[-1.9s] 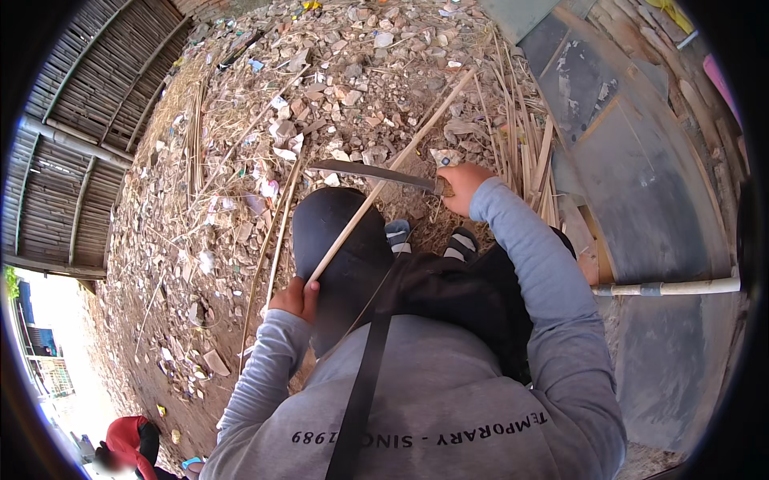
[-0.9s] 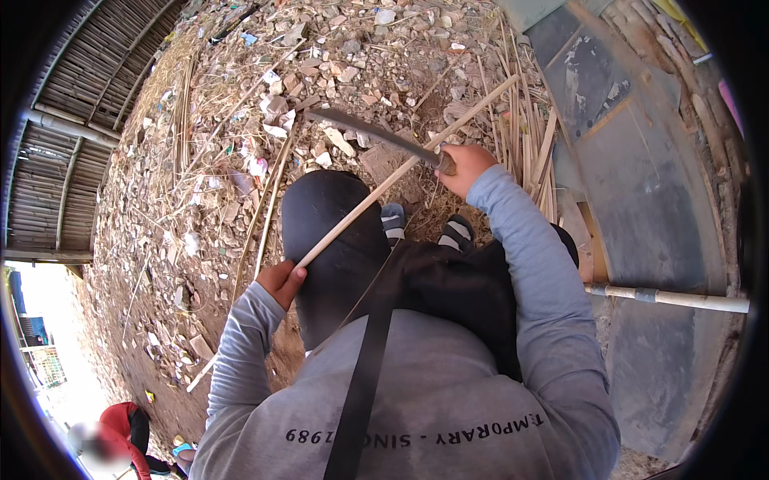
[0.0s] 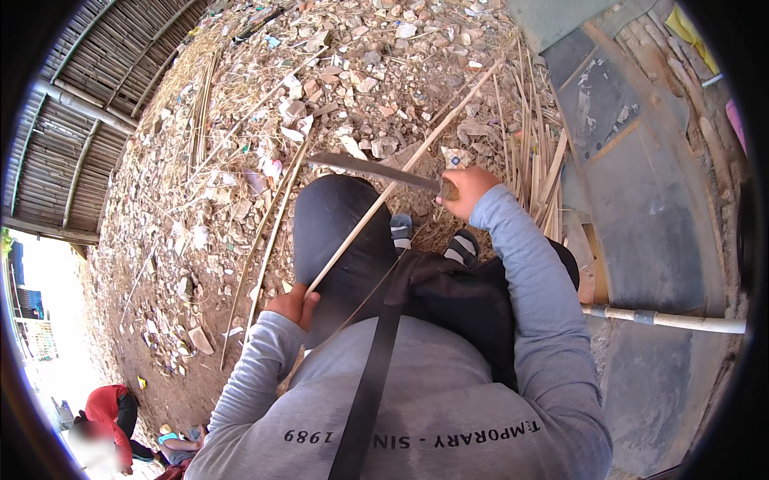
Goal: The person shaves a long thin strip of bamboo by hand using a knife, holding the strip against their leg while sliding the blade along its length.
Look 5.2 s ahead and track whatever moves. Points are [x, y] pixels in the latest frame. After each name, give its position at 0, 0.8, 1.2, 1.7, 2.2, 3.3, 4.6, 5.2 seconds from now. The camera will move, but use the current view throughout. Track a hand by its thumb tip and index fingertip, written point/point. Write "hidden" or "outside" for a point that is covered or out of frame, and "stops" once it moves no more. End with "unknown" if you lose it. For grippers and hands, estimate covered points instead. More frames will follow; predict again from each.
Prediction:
long knife with wooden handle: [387, 172] [401, 155] [413, 147] [381, 171] [383, 183] [394, 168] [385, 171] [373, 183]
left hand: [315, 294]/[303, 300] [315, 287]/[302, 293] [312, 288]/[297, 291] [312, 288]/[299, 290] [314, 285]/[302, 288] [308, 281]/[305, 296] [305, 281]/[292, 282] [309, 280]/[297, 284]
right hand: [441, 202]/[448, 185] [444, 197]/[451, 185] [455, 192]/[459, 179] [438, 205]/[444, 189] [448, 202]/[451, 189] [448, 205]/[457, 192] [438, 201]/[445, 181] [438, 206]/[437, 189]

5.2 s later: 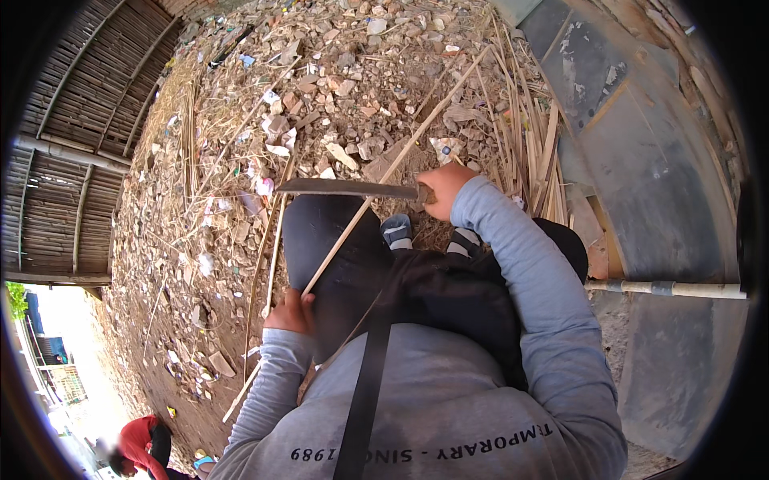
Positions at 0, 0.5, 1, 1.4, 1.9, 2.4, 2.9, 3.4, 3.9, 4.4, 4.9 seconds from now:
long thin bamboo strip: [354, 222] [355, 228] [351, 235] [354, 236] [350, 236] [349, 235] [349, 245] [361, 229] stops
long knife with wooden handle: [358, 188] [359, 191] [388, 153] [381, 173] [385, 144] [376, 177] [409, 156] [394, 142] [376, 159] [370, 170] [378, 169]
right hand: [428, 202]/[425, 185] [431, 205]/[428, 190] [442, 192]/[443, 182] [438, 209]/[442, 192] [438, 187]/[439, 171] [441, 197]/[445, 180] [455, 197]/[459, 184] [447, 187]/[454, 174] [438, 195]/[442, 181] [438, 195]/[447, 180] [437, 202]/[442, 185]

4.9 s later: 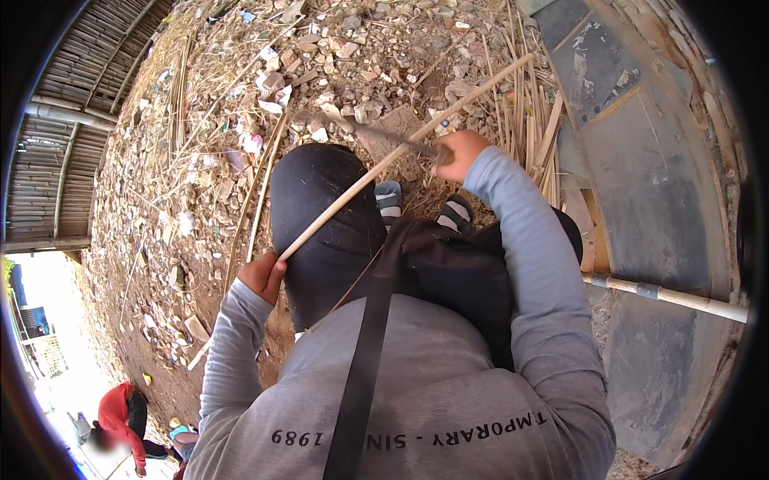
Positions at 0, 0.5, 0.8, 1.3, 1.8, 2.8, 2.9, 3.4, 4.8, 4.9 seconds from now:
long knife with wooden handle: [377, 132] [397, 118] [372, 141] [379, 119] [374, 131] [402, 103] [399, 104] [382, 125] [380, 117] [425, 100]
right hand: [435, 172]/[441, 156] [449, 167]/[453, 151] [437, 176]/[442, 157] [431, 167]/[438, 149] [435, 169]/[445, 156] [446, 161]/[453, 145] [444, 161]/[451, 145] [441, 167]/[447, 153] [439, 161]/[450, 147] [457, 153]/[466, 142]

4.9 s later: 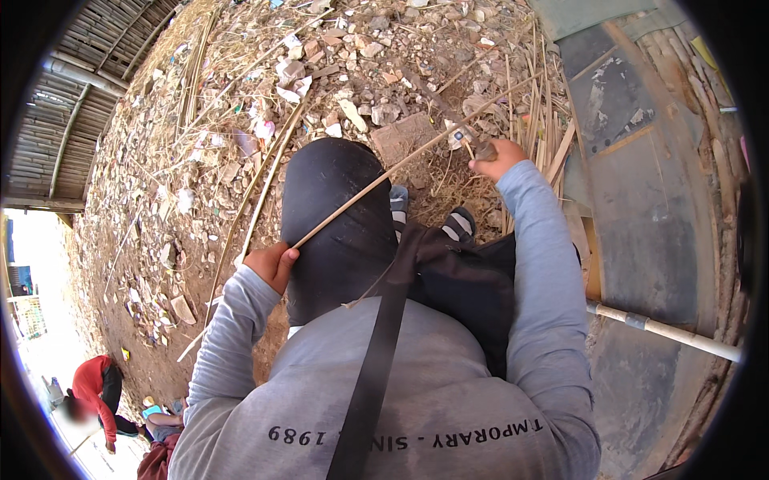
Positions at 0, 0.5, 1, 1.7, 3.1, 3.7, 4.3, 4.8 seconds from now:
long knife with wooden handle: [445, 110] [427, 107] [428, 100] [428, 98] [416, 113] [405, 118] stops
right hand: [470, 166]/[479, 156] [461, 171]/[469, 156] [457, 169]/[466, 157] [456, 164]/[467, 155] [460, 168]/[470, 154] [455, 171]/[464, 157] [457, 177]/[467, 163] [468, 170]/[473, 149]

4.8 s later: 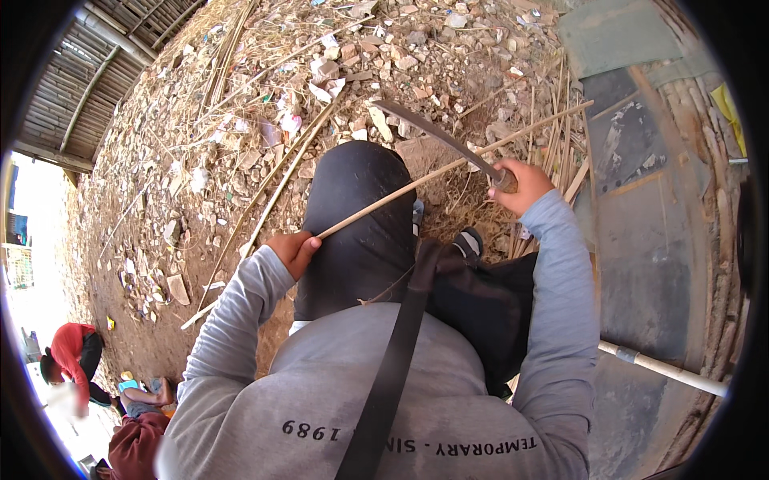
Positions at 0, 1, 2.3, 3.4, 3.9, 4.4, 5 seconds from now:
long thin bamboo strip: [384, 200] [402, 187] [385, 187] [406, 191] [388, 202] [376, 202] [362, 209]
long knife with wooden handle: [445, 136] [413, 145] [427, 148] [570, 99] [518, 99] [431, 143] [434, 141]
left hand: [319, 240]/[308, 251] [310, 245]/[298, 256] [300, 245]/[289, 252] [274, 257]/[267, 231] [304, 250]/[294, 245] [315, 249]/[299, 254] [311, 243]/[294, 249]
right hand: [492, 192]/[499, 174] [478, 187]/[488, 175] [481, 192]/[488, 182] [537, 155]/[528, 145] [515, 162]/[518, 146] [474, 190]/[486, 183] [473, 191]/[483, 184]

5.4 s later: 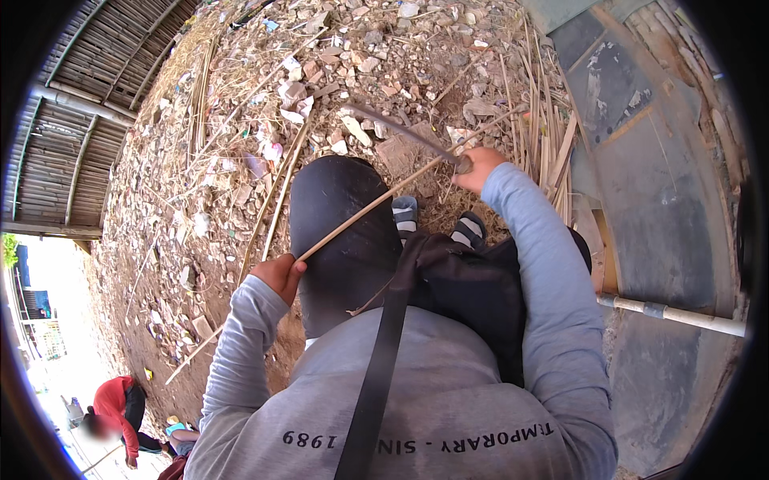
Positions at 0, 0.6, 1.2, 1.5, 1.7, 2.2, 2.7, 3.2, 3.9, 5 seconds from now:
long knife with wooden handle: [408, 133] [432, 122] [390, 147] [417, 123] [424, 133] [430, 111] [421, 117] [423, 119] [419, 128] [454, 99]
left hand: [303, 262]/[290, 270] [303, 256]/[292, 264] [302, 257]/[291, 263] [303, 255]/[292, 261] [306, 257]/[294, 263] [306, 254]/[294, 261] [306, 255]/[298, 260] [307, 254]/[298, 265] [307, 254]/[300, 262] [289, 269]/[284, 289]
right hand: [458, 179]/[466, 166] [464, 176]/[473, 167] [445, 187]/[454, 174] [457, 178]/[468, 167] [460, 177]/[470, 168] [462, 171]/[471, 160] [458, 174]/[469, 163] [459, 174]/[470, 165] [458, 177]/[469, 167] [478, 164]/[486, 156]

